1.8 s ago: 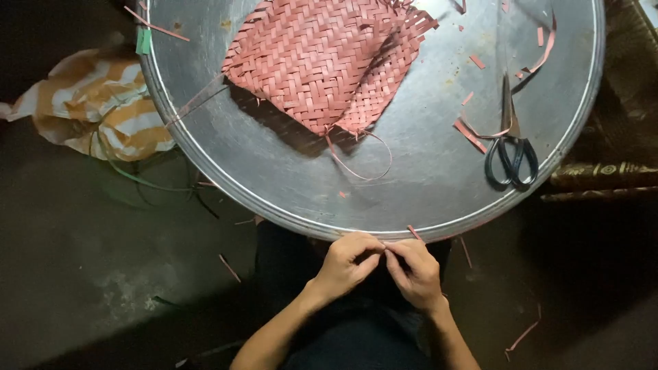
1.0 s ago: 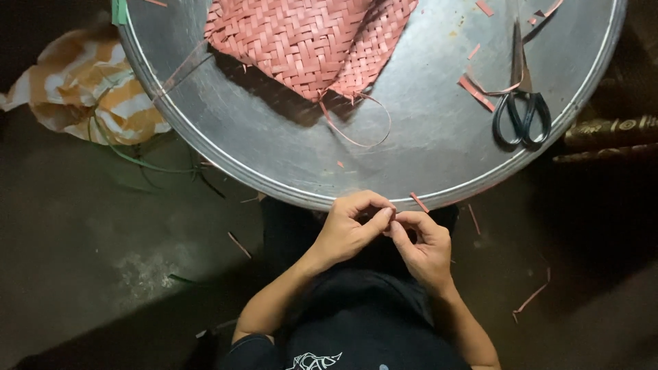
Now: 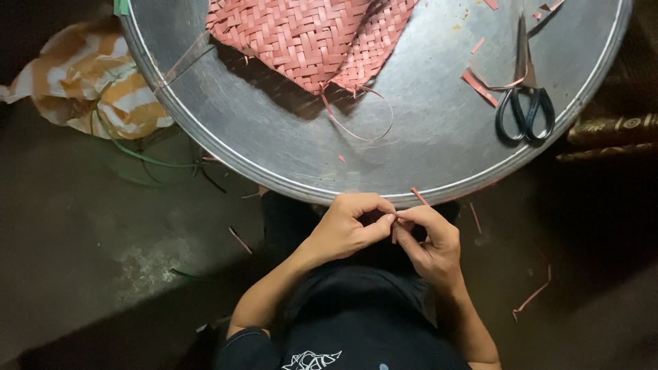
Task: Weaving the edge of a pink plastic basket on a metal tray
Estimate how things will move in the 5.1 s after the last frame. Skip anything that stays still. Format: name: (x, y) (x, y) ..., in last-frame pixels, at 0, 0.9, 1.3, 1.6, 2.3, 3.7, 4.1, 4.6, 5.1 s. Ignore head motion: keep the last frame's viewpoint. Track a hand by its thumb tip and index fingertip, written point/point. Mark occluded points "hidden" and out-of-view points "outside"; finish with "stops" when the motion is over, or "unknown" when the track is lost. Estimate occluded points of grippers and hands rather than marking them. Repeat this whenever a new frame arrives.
pink woven basket: (308, 36) (308, 36) (308, 36) (308, 36) (308, 36) (294, 36) (293, 58) (291, 64) (286, 64)
thin pink plastic strip: (395, 226) (396, 229) (399, 227) (391, 226) (407, 230) (417, 229) (413, 222) stops
short pink plastic sliver: hidden hidden hidden hidden (344, 168) (381, 174) stops
left hand: (397, 218)/(401, 217) (397, 227)/(400, 226) (398, 227)/(401, 226) (391, 210)/(390, 210) (328, 155)/(333, 160) (167, 26)/(174, 18) (183, 71)/(165, 58) (168, 58)/(172, 54) (171, 60)/(184, 63)
right hand: (393, 226)/(397, 213) (401, 225)/(396, 228) (403, 225)/(398, 233) (393, 230)/(393, 236) (431, 236)/(435, 236) (431, 234)/(436, 233) (424, 229)/(429, 228) stops

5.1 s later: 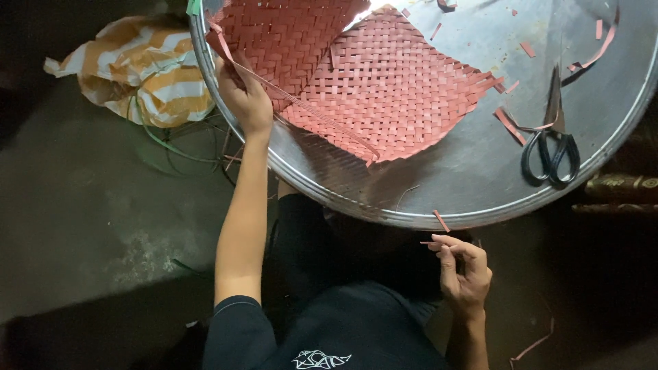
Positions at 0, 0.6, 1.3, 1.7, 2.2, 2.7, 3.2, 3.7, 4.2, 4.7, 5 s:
thin pink plastic strip: (432, 243) (435, 259) (430, 249) (431, 249) (427, 246) (428, 247) hidden hidden hidden hidden hidden
long pink plastic strip: (527, 128) (527, 128) (527, 128) (527, 128) (527, 128) (527, 128) (527, 128) (527, 128) (527, 128) (565, 89) (619, 34)
left hand: (237, 60)/(246, 65) (257, 71)/(266, 75) (257, 71)/(267, 82) (257, 67)/(264, 77) (257, 69)/(267, 84) (257, 70)/(264, 84) (256, 71)/(265, 86) (257, 69)/(266, 85) (261, 76)/(273, 82) stops
right hand: (442, 252)/(447, 247) (437, 249)/(446, 240) (434, 243)/(434, 237) (430, 240)/(430, 238) (429, 243)/(428, 237) (432, 244)/(429, 239) (442, 238)/(441, 232) (574, 123)/(602, 105) (559, 46)/(562, 61) outside outside

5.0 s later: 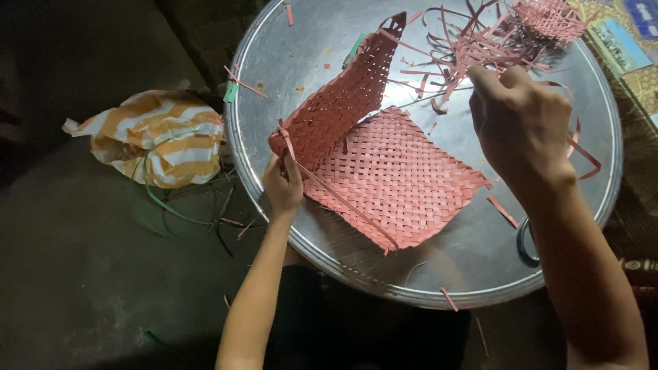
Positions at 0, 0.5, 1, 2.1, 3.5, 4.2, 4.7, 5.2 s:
pink woven basket: (362, 156) (359, 157) (359, 158) (388, 183) (386, 184) (383, 182) (389, 183) (388, 188)
long pink plastic strip: (586, 157) (594, 143) (568, 129) (461, 105) (469, 90) (458, 95) (453, 137) (444, 111)
left hand: (290, 157)/(297, 164) (288, 157)/(295, 157) (292, 159)/(298, 163) (450, 76)/(421, 95) (468, 108)/(457, 109) (454, 84)/(450, 97) (457, 86)/(461, 85) (450, 94)/(457, 82)
right hand: (476, 83)/(479, 82) (484, 65)/(488, 67) (454, 58)/(465, 65) (478, 118)/(472, 114) (466, 94)/(459, 95) (471, 95)/(463, 98) (459, 86)/(467, 89) (452, 97)/(449, 90)

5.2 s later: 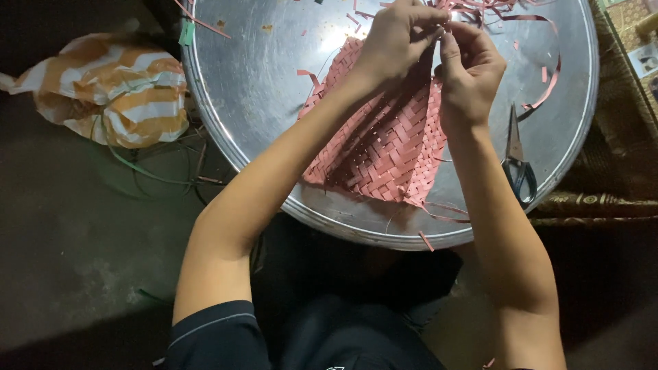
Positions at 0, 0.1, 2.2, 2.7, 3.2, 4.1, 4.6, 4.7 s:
pink woven basket: (375, 139) (378, 136) hidden hidden (372, 117) (366, 142) (359, 150) (364, 150)
long pink plastic strip: (439, 51) (437, 49) (546, 87) (463, 143) (466, 123) (434, 70) (439, 94) (439, 100)
left hand: (443, 31)/(451, 15) (434, 28)/(434, 30) unknown
right hand: (445, 34)/(443, 26) (444, 36)/(444, 29) (460, 5)/(479, 31) (447, 25)/(470, 61) outside/(462, 24) (483, 117)/(480, 118) (471, 134)/(458, 141) (473, 145)/(462, 155)

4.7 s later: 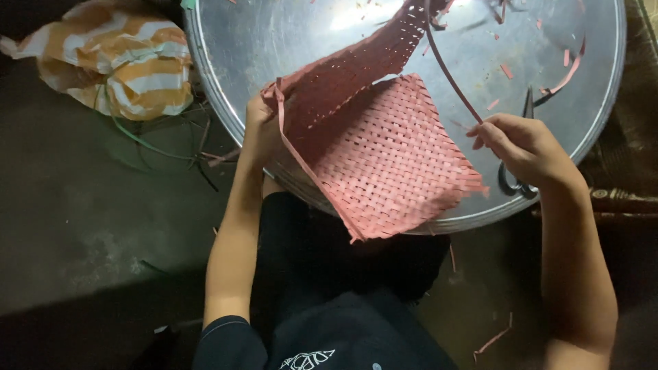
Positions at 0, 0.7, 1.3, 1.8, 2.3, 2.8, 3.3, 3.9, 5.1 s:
pink woven basket: (368, 128) (363, 131) (375, 144) (375, 145) (374, 141) (370, 143) (367, 132) (369, 135) (372, 135)
thin pink plastic strip: (461, 126) (460, 114) hidden hidden hidden (427, 130) (446, 97) (435, 100) (432, 103)
long pink plastic strip: (450, 78) (448, 78) (446, 55) (440, 56) (432, 57) (424, 59) (442, 55) (436, 74) (429, 69)
left hand: (297, 92)/(300, 78) (309, 84)/(315, 86) (305, 117)/(299, 91) (294, 133)/(281, 107) (302, 167)/(299, 162) (316, 141)/(316, 133) (330, 108)/(340, 107) (322, 101)/(351, 104) (337, 103)/(352, 108)
right hand: (483, 128)/(470, 139) (467, 127)/(460, 128) (427, 98)/(427, 103) (434, 94)/(436, 101) (451, 92)/(448, 82) (439, 94)/(433, 89) (464, 77)/(452, 92) (442, 101)/(448, 99) (434, 99)/(433, 95)

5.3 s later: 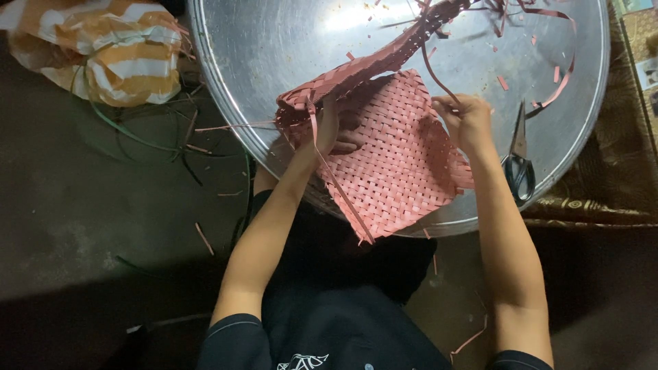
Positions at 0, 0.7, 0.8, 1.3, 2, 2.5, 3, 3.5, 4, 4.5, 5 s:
pink woven basket: (375, 134) (376, 133) (376, 134) (379, 134) (377, 137) (379, 139) (379, 140) (374, 141) (370, 143) (352, 145) (372, 133)
thin pink plastic strip: (433, 106) (433, 105) (434, 105) (434, 104) (425, 108) (460, 82) hidden hidden hidden hidden hidden
long pink plastic strip: (434, 72) (427, 78) (427, 75) (427, 77) (409, 69) (434, 79) (456, 111) (478, 145) (471, 124) (462, 98) (450, 63)
left hand: (337, 93)/(356, 104) (343, 89)/(359, 106) (340, 93)/(360, 108) (342, 104)/(361, 116) (335, 114)/(352, 123) (338, 123)/(341, 137) (345, 143)/(315, 116) (339, 141)/(327, 128) (298, 121)/(302, 126) (271, 142)/(261, 126) (299, 86)/(309, 78)
right hand: (435, 102)/(433, 99) (431, 109)/(426, 107) (430, 108)/(426, 107) (440, 94)/(435, 79) (448, 94)/(442, 97) (495, 74)/(505, 77) (503, 44)/(506, 40) (454, 104)/(455, 91) (427, 135)/(436, 108) (424, 135)/(426, 132) (434, 135)/(436, 141)

